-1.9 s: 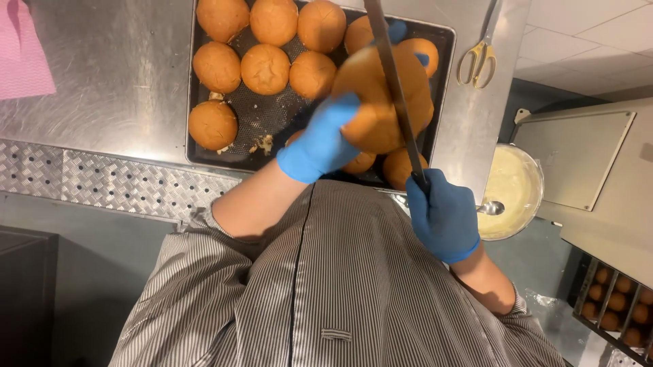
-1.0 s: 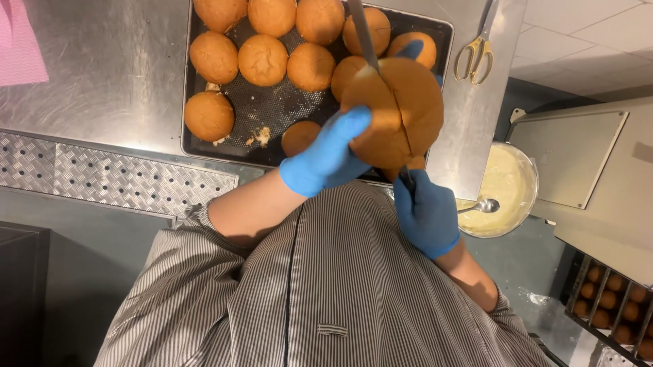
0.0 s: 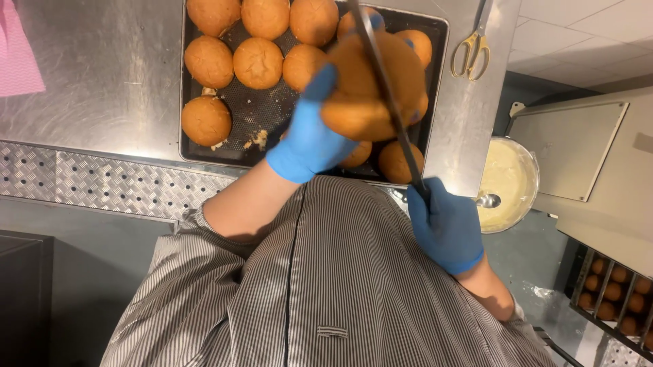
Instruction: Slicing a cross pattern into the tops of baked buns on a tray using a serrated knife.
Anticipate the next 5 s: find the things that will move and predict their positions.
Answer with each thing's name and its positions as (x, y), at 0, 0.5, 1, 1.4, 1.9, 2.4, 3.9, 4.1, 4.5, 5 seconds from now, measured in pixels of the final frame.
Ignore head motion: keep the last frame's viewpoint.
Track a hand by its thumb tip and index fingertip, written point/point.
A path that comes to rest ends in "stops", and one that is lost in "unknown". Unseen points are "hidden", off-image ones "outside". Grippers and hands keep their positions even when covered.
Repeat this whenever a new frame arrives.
long serrated knife: (391, 104) (381, 103) (383, 96) (445, 106) (386, 101) (400, 101) (421, 98) (426, 97) (453, 97) (473, 106)
round baked bun: (371, 87) (377, 93) (395, 119) (365, 92) (367, 78) (383, 100) (242, 130) (246, 135) (252, 145) (252, 145)
round baked bun: (298, 142) (298, 142) (298, 142) (298, 142) (298, 142) (298, 142) (298, 142) (298, 142) (297, 146) (357, 146)
left hand: (329, 77)/(366, 79) (329, 75)/(378, 60) (340, 107)/(389, 88) (306, 81)/(358, 72) (321, 60)/(374, 53) (352, 79)/(396, 74) (244, 121)/(232, 112) (244, 127)/(234, 134) (304, 172)/(313, 128) (361, 175)/(379, 105)
right hand: (410, 192)/(417, 193) (406, 202)/(411, 202) (404, 198)/(409, 194) (437, 204)/(434, 197) (405, 202)/(410, 200) (405, 201)/(411, 199) (437, 173)/(431, 181) (442, 172)/(432, 180) (453, 173)/(443, 179) (435, 148)/(430, 146)

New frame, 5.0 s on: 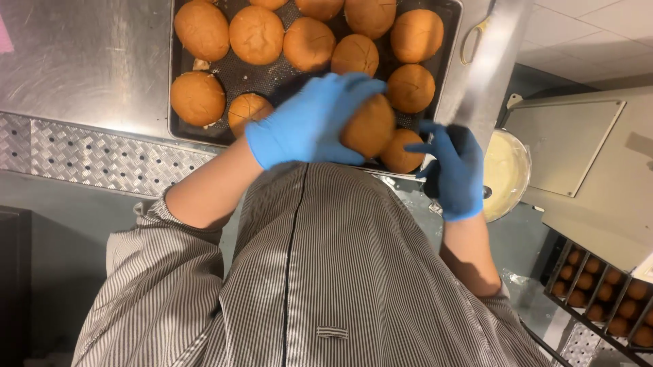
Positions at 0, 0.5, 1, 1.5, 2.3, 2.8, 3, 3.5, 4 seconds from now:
long serrated knife: (480, 87) (489, 51) (404, 72) (395, 77) (387, 82) (413, 84) (406, 82) (399, 81) (385, 74)
round baked bun: (364, 124) (377, 108) (378, 81) (388, 86) (389, 89) (368, 73) (380, 77) (392, 100) (387, 91)
left hand: (360, 158)/(382, 81) (336, 75)/(392, 45) (335, 55)/(385, 52) (351, 67)/(383, 60) (339, 79)/(385, 79) (315, 39)/(379, 42) (341, 55)/(387, 48) (356, 86)/(405, 65) (335, 66)/(391, 62)
right hand: (437, 130)/(431, 129) (429, 120)/(429, 111) (409, 163)/(415, 159) (402, 169)/(406, 164) (404, 175)/(401, 175) (421, 184)/(425, 182) (417, 179)/(423, 177) (403, 175)/(411, 176) (400, 176)/(405, 174)

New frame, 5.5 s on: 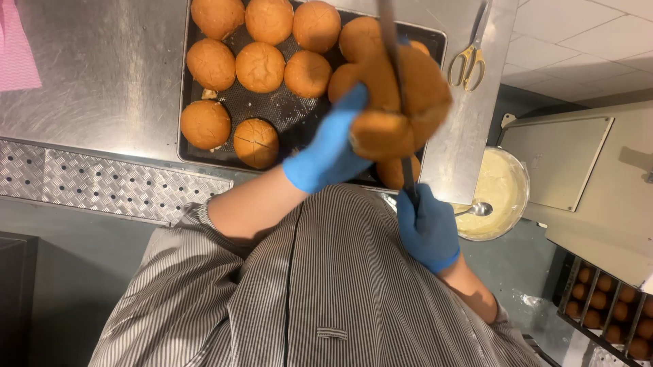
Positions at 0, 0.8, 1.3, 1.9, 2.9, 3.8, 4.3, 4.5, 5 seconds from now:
long serrated knife: (400, 97) (381, 105) (477, 122) (485, 119) (408, 107) (388, 103) (380, 116) (415, 113) (391, 112)
round baked bun: (400, 101) (373, 96) (316, 134) (295, 146) stops
round baked bun: (354, 155) (354, 155) (354, 155) (359, 152) (401, 106) (406, 114) (396, 126) (384, 111) (394, 99)
left hand: (365, 94)/(393, 89) (350, 99)/(338, 65) (305, 131)/(302, 122) (344, 177)/(363, 129) (348, 106)/(397, 93) (354, 119)/(402, 105) (335, 88)/(397, 96) (337, 92)/(384, 89) (347, 85)/(390, 78)
right hand: (402, 196)/(408, 197) (404, 180)/(409, 179) (459, 182)/(452, 188) (461, 183)/(453, 191) (413, 190)/(419, 182) (400, 204)/(408, 197) (413, 199)/(415, 190) (421, 207)/(425, 199) (415, 208)/(422, 206)

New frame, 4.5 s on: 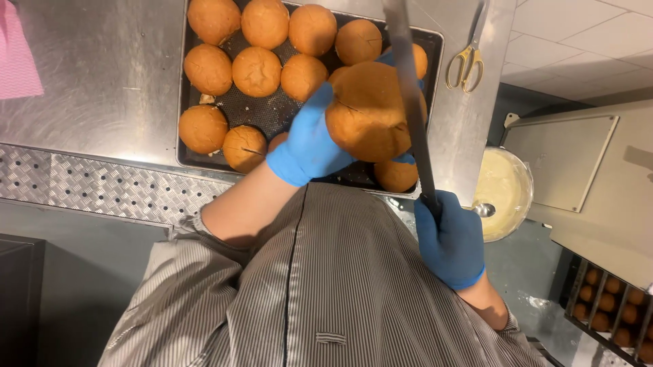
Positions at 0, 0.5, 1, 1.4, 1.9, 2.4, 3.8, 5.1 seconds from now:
long serrated knife: (413, 112) (389, 111) (389, 105) (389, 106) (438, 108) (395, 110) (377, 118) (499, 128)
round baked bun: (374, 111) (380, 99) (386, 108) (387, 120) (385, 114) (386, 102) (363, 102) (348, 140)
round baked bun: (396, 172) (396, 172) (396, 172) (396, 172) (396, 172) (396, 172) (396, 172) (410, 136)
left hand: (333, 92)/(381, 88) (344, 84)/(388, 77) (350, 91)/(401, 90) (328, 91)/(391, 86) (344, 87)/(397, 74) (351, 82)/(386, 59) (335, 96)/(341, 79) (403, 137)/(415, 111)
right hand: (419, 206)/(424, 199) (414, 208)/(421, 206) (409, 205)/(417, 202) (410, 201)/(416, 196) (428, 202)/(425, 191) (408, 207)/(415, 202) (412, 205)/(409, 206) (463, 154)/(450, 155)

